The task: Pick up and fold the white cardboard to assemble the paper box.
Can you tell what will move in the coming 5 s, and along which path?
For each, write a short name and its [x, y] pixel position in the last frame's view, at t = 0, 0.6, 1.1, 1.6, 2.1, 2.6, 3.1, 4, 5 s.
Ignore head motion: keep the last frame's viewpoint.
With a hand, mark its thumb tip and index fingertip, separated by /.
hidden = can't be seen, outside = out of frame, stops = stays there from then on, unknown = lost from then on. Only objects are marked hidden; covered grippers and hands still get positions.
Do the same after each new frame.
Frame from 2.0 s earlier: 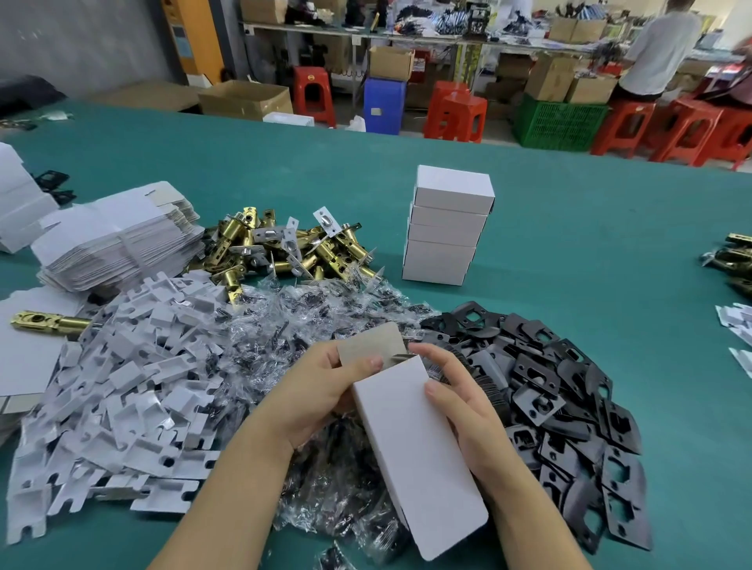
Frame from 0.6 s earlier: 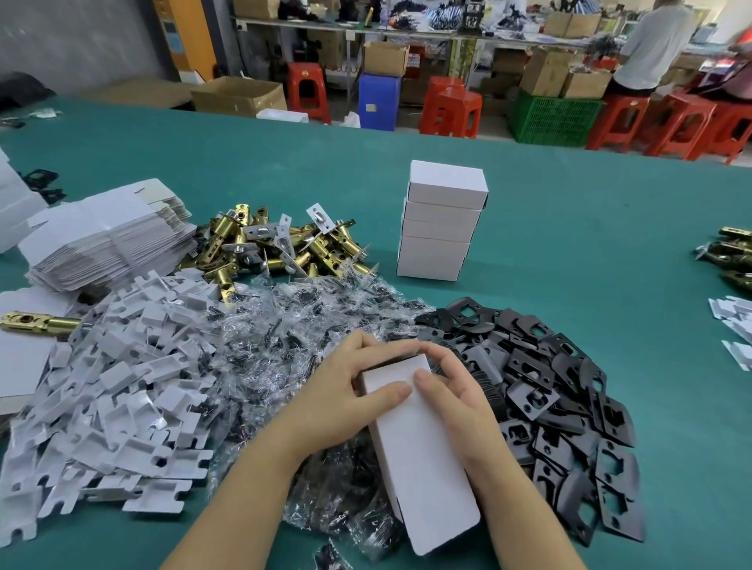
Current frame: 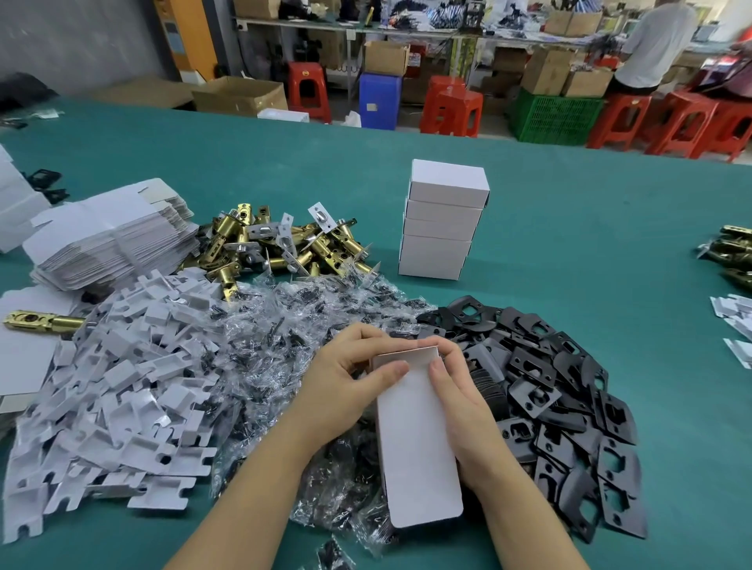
white cardboard box: [417, 435] [414, 435] [408, 449] [398, 430] [394, 438] [386, 441] [386, 448] [393, 457] [406, 451]
left hand: [405, 362]/[417, 339] [397, 356]/[403, 344] [413, 364]/[419, 355] [383, 338]/[394, 331] [374, 342]/[385, 334] [375, 348]/[384, 342] [384, 351]/[383, 352] [383, 352]/[386, 357] [378, 339]/[394, 344]
right hand: [424, 359]/[413, 345] [421, 357]/[413, 347] [412, 366]/[415, 361] [398, 385]/[405, 332] [388, 387]/[399, 332] [385, 401]/[394, 336] [378, 405]/[392, 337] [382, 396]/[388, 340] [398, 386]/[395, 345]

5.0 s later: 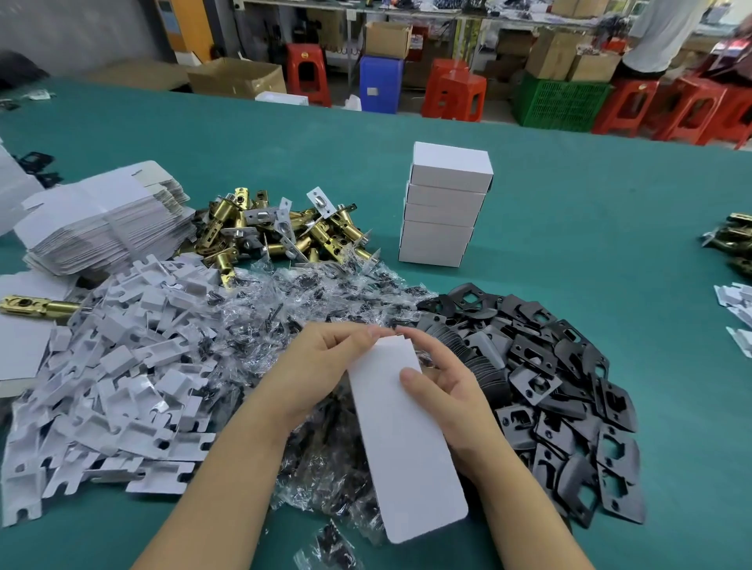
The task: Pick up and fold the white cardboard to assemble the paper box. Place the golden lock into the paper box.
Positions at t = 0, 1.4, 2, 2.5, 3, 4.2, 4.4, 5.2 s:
white cardboard box: [405, 437] [411, 426] [410, 434] [415, 435] [444, 403] [429, 311] [426, 315] [428, 321]
left hand: [378, 325]/[394, 331] [381, 319]/[406, 327] [398, 347]/[413, 334] [393, 346]/[416, 335] [387, 373]/[425, 324] [403, 338]/[401, 328] [398, 335]/[397, 312] [395, 345]/[398, 319]
right hand: [398, 372]/[395, 332] [406, 369]/[411, 320] [408, 370]/[416, 340] [414, 358]/[413, 339] [442, 340]/[407, 343] [416, 348]/[414, 319] [414, 353]/[414, 321] [419, 353]/[420, 322]

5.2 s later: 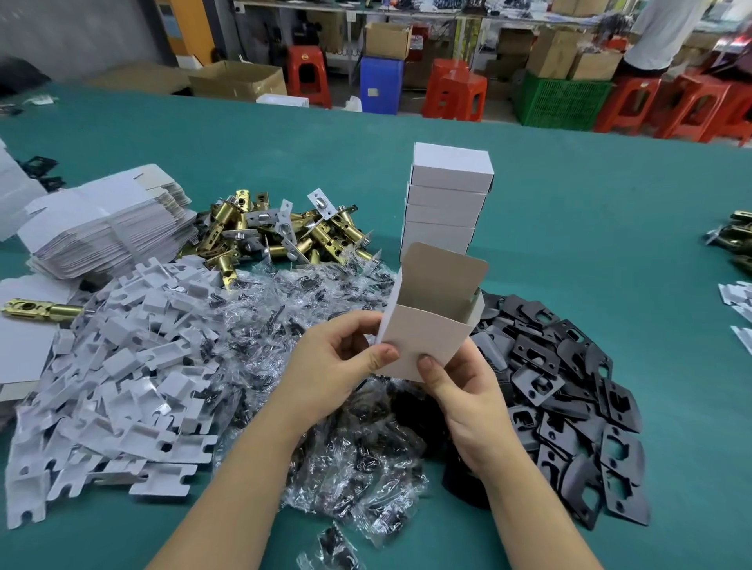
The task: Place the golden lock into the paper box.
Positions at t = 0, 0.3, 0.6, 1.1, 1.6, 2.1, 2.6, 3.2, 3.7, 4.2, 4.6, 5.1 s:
white cardboard box: [429, 322] [426, 322] [413, 323] [404, 326] [406, 325] [408, 325] [409, 323] [401, 329] [400, 332] [405, 329] [393, 331] [391, 331]
golden lock latch: hidden hidden hidden hidden hidden [338, 264] [344, 298] [320, 210] [406, 250] [409, 285] hidden hidden
left hand: [396, 347]/[399, 320] [360, 303]/[378, 320] [335, 259]/[336, 252] [301, 216]/[278, 204] [293, 215]/[277, 206] [319, 278]/[321, 267] [357, 305]/[344, 292] [335, 213]/[326, 205] [420, 251]/[416, 230] [413, 289]/[414, 270] [385, 286]/[382, 289] [251, 263]/[273, 261]
right hand: [420, 354]/[421, 323] [419, 353]/[423, 328] [405, 358]/[409, 332] [399, 362]/[406, 337] [399, 362]/[405, 336] [403, 361]/[410, 335] [402, 359]/[409, 334] [395, 363]/[402, 339] [400, 363]/[401, 338] [402, 360]/[408, 332] [396, 363]/[405, 340] [395, 365]/[407, 339]

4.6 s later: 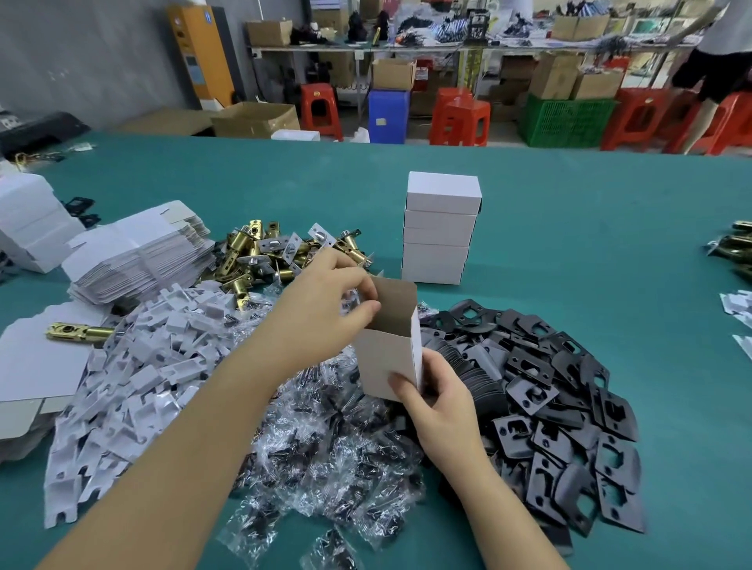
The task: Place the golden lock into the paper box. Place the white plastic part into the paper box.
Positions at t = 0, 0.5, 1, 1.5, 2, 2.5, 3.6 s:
white plastic part: hidden hidden hidden hidden [203, 295] [326, 289] hidden
left hand: [378, 302]/[375, 305] [261, 285]/[281, 283] [213, 326]/[231, 315] [179, 334]/[196, 309] [204, 285]/[200, 290] [330, 288]/[330, 292] [398, 304]/[410, 309]

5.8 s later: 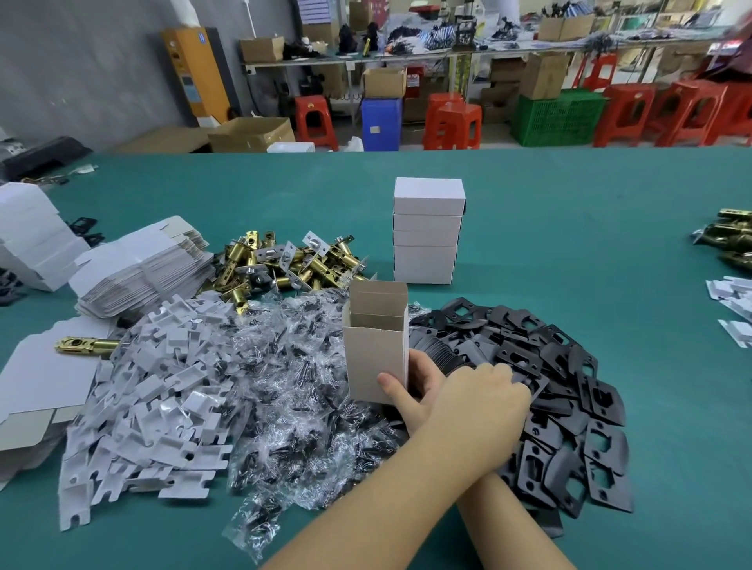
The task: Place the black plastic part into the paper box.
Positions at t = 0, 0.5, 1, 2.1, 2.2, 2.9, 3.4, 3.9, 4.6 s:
black strike plate: hidden hidden [450, 295] [350, 288] [343, 276] [372, 291] [384, 324] hidden hidden

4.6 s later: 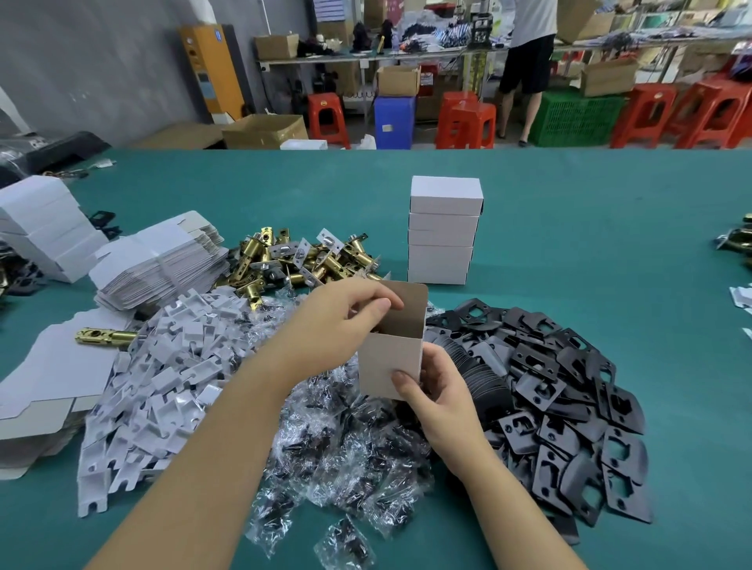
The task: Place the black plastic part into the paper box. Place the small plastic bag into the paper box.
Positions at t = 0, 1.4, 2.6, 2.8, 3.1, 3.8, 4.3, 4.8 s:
white cardboard box: [392, 347] [408, 334] [401, 341] [401, 341] [403, 338] [389, 356] [391, 359] [388, 363]
small plastic bag of screws: hidden [328, 370] [411, 309] [415, 318] [408, 320] [395, 341] [395, 343] [391, 347]
left hand: [385, 299]/[405, 305] [343, 388]/[337, 350] [400, 291]/[405, 292] [408, 295]/[414, 297] [373, 271]/[390, 265] [358, 311]/[380, 287] [366, 311]/[377, 284] [375, 331]/[391, 304]
right hand: [392, 370]/[401, 344] [407, 364]/[421, 336] [402, 367]/[412, 338] [403, 367]/[412, 339] [406, 368]/[414, 339] [389, 379]/[404, 330] [415, 362]/[403, 338] [411, 365]/[405, 334]

